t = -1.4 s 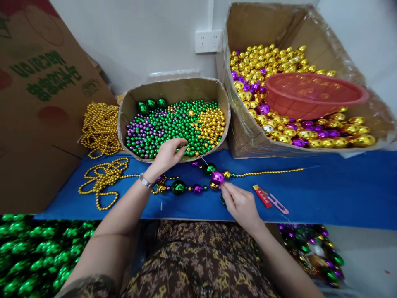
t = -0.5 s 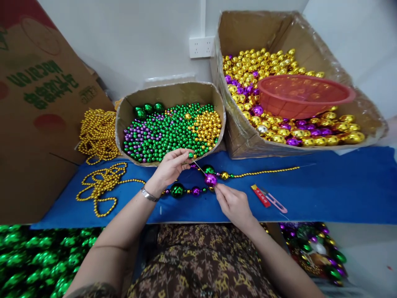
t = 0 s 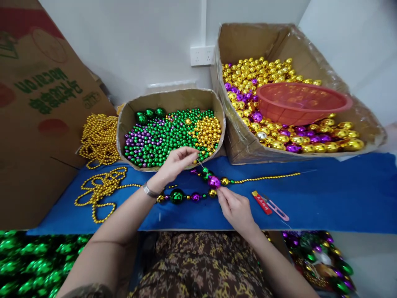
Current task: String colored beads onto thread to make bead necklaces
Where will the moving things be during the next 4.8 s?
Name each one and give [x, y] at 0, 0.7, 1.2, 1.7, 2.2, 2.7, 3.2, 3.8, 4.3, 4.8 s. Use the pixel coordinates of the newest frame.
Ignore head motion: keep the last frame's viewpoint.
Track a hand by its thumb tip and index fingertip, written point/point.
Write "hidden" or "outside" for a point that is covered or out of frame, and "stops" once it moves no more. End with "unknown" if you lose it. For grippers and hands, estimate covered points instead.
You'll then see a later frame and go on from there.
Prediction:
long beading needle: [203, 168] [209, 165] [207, 166] [208, 167] [207, 170] [209, 170] [206, 176] [205, 177] [246, 157] [244, 166]
large purple bead: [214, 182] [217, 176] [217, 179] [218, 180] [218, 182] [221, 181] [216, 183] [215, 185] [257, 174] [254, 183]
small green bead: [205, 171] [210, 168] [210, 170] [211, 172] [210, 174] [211, 172] [207, 176] [206, 177] [249, 162] [247, 172]
large gold bead: hidden hidden [197, 145] [198, 155] [194, 158] [199, 165] [197, 170] [195, 171] [266, 249] hidden
left hand: [196, 151]/[197, 150] [193, 129]/[194, 126] [196, 143]/[195, 140] [197, 153]/[197, 148] [196, 157]/[199, 150] [205, 167]/[207, 155] [203, 175]/[200, 161] [201, 177]/[198, 162] [268, 259]/[271, 238] [290, 258]/[289, 250]
right hand: [219, 191]/[215, 192] [222, 186]/[216, 187] [222, 189]/[217, 190] [223, 191]/[217, 189] [226, 192]/[220, 189] [229, 190]/[225, 186] [226, 193]/[220, 187] [224, 195]/[218, 190] [264, 183]/[256, 182] [265, 194]/[257, 193]

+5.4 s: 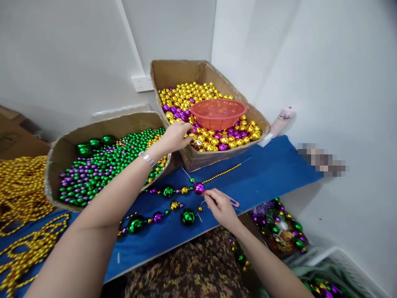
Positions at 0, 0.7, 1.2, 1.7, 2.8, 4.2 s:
long beading needle: [189, 176] [184, 175] [169, 187] [167, 190] [170, 195] [152, 190]
large purple bead: [198, 189] [194, 188] [181, 198] [179, 201] [178, 201] [172, 208]
small green bead: [192, 180] [187, 179] [170, 191] [168, 193] [168, 196] [161, 201]
large gold bead: hidden [182, 125] [154, 173] [149, 177] [156, 190] [154, 195]
left hand: [190, 138]/[193, 134] [184, 132]/[186, 126] [152, 172]/[154, 166] [152, 177]/[150, 171] [165, 192]/[151, 179] [126, 178]/[131, 174]
right hand: [206, 195]/[202, 198] [201, 195]/[197, 198] [189, 205]/[184, 204] [187, 208]/[182, 206] [183, 208]/[181, 208] [175, 212]/[177, 203]

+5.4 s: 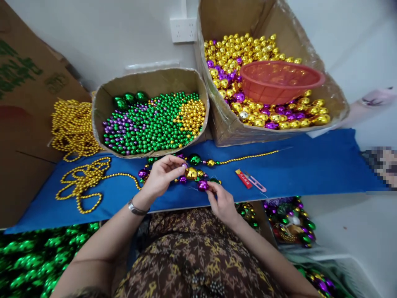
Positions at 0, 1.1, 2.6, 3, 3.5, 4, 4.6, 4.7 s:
long beading needle: [197, 178] [208, 164] [191, 157] [199, 168] [202, 170] stops
multicolored bead necklace strand: [174, 180] [174, 180] [176, 182] [162, 181] stops
large purple bead: [203, 185] [216, 185] [220, 188] stops
small green bead: [197, 180] [209, 192] hidden hidden hidden hidden hidden hidden
large gold bead: [191, 174] [208, 190] stops
small purple bead: [185, 166] [201, 184] [201, 184] [201, 184] hidden hidden hidden hidden
left hand: [186, 167]/[183, 162] [211, 153]/[212, 155] [190, 164]/[191, 165] [196, 169]/[197, 170] [200, 175]/[200, 176] stops
right hand: [209, 190]/[205, 182] [215, 173]/[208, 174] [225, 153]/[221, 157] [210, 169]/[207, 149] [208, 172]/[207, 150] [207, 173]/[205, 151] stops

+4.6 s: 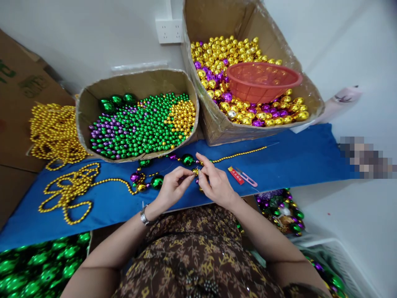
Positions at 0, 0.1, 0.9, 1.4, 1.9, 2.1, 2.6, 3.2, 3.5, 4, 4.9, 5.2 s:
long beading needle: [195, 171] [195, 170] [194, 172] [198, 174] [195, 149] [156, 50] [272, 31] [330, 60] [264, 94] [220, 128] [194, 153] [188, 154]
multicolored bead necklace strand: [158, 182] [158, 182] [157, 182] [156, 184] [155, 183] [156, 186] [164, 188] [170, 180] [173, 180] [186, 182] stops
large purple bead: [212, 186] [212, 186] [212, 186] [212, 186] [210, 175] [208, 168] [193, 167] [197, 187] [203, 183] stops
small green bead: hidden hidden hidden hidden hidden hidden [199, 165] [205, 191] [209, 184] [209, 184] hidden hidden
large gold bead: [201, 189] [201, 189] [201, 189] [201, 189] [210, 167] [215, 159] [210, 157] [213, 189] [216, 180] stops
small purple bead: hidden hidden hidden hidden hidden [220, 155] [221, 154] [221, 190] [223, 181] [223, 181] hidden hidden
left hand: [193, 177]/[194, 177] [193, 177]/[194, 178] [191, 178]/[196, 174] [186, 177]/[193, 178] [192, 171]/[198, 163] [209, 179]/[204, 153] [193, 183]/[190, 167] [184, 186]/[188, 176] [194, 188]/[195, 174] [184, 161]/[187, 159] [118, 98]/[114, 98] [135, 101]/[128, 95]
right hand: [200, 172]/[195, 153] [200, 172]/[195, 153] [198, 171]/[195, 173] [229, 158]/[224, 158] [210, 151]/[210, 158] [232, 110]/[224, 126] [269, 95]/[260, 118] [307, 115]/[297, 128] [263, 136]/[257, 141] [222, 158]/[218, 156] [206, 168]/[202, 168] [197, 165]/[193, 166]

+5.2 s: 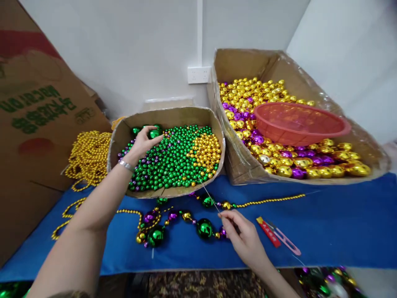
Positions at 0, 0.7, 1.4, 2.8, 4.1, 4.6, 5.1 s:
long beading needle: [212, 200] [218, 222] [211, 227] [219, 206] [232, 206] [241, 217] [242, 208]
large green bead: [154, 134] [182, 199] [190, 200] [229, 223] [237, 214] [255, 234] [253, 226]
small gold bead: hidden hidden hidden hidden [226, 199] [234, 203] hidden
left hand: [163, 135]/[157, 128] [180, 198]/[185, 184] [183, 193]/[190, 182] [201, 174]/[204, 172] [228, 199]/[225, 193] [237, 200]/[232, 198] [241, 203]/[238, 203]
right hand: [223, 218]/[218, 217] [223, 256]/[222, 242] [232, 260]/[225, 253] [240, 241]/[236, 243] [250, 235]/[243, 233] [277, 222]/[270, 216] [271, 218]/[266, 206]

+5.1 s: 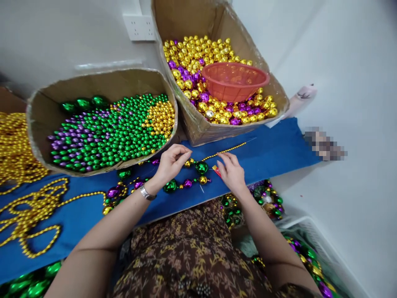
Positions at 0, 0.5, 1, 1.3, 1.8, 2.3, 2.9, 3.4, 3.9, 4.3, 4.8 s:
long beading needle: [192, 157] [200, 144] [229, 135] [263, 133] [269, 130] [250, 138] [275, 135] [263, 108] [273, 110] [277, 121] [270, 123]
multicolored bead necklace strand: [171, 186] [171, 186] [165, 182] [161, 185] [154, 182] [149, 167] [162, 180] [169, 177] [164, 180] [162, 178] [154, 183]
large purple bead: [187, 184] [187, 184] hidden hidden hidden hidden [179, 184] hidden hidden hidden hidden
large gold bead: [203, 180] [203, 180] hidden hidden hidden hidden [191, 174] [192, 181] [193, 190] [189, 175] [187, 184]
large green bead: [202, 168] [201, 170] [201, 173] [193, 176] [189, 178] [188, 160] [203, 177] [206, 183] [202, 178] [202, 172] [195, 176]
small gold bead: hidden hidden hidden [200, 172] [199, 172] [199, 161] [214, 175] [219, 180] [212, 169] [215, 168] [206, 171]
left hand: [190, 153]/[190, 155] [195, 152]/[197, 148] [207, 179]/[210, 164] [198, 184]/[198, 174] [185, 186]/[192, 161] [178, 163]/[178, 159] [177, 189]/[178, 180] [193, 183]/[201, 172] [185, 190]/[195, 187] [189, 180]/[192, 168] [187, 171]/[183, 182]
right hand: [218, 162]/[216, 155] [204, 162]/[200, 163] [221, 151]/[220, 147] [238, 150]/[239, 149] [243, 148]/[243, 147] [235, 155]/[234, 152] [250, 151]/[250, 149] [235, 155]/[232, 149] [244, 137]/[244, 134] [250, 141]/[251, 139] [243, 145]/[244, 143]

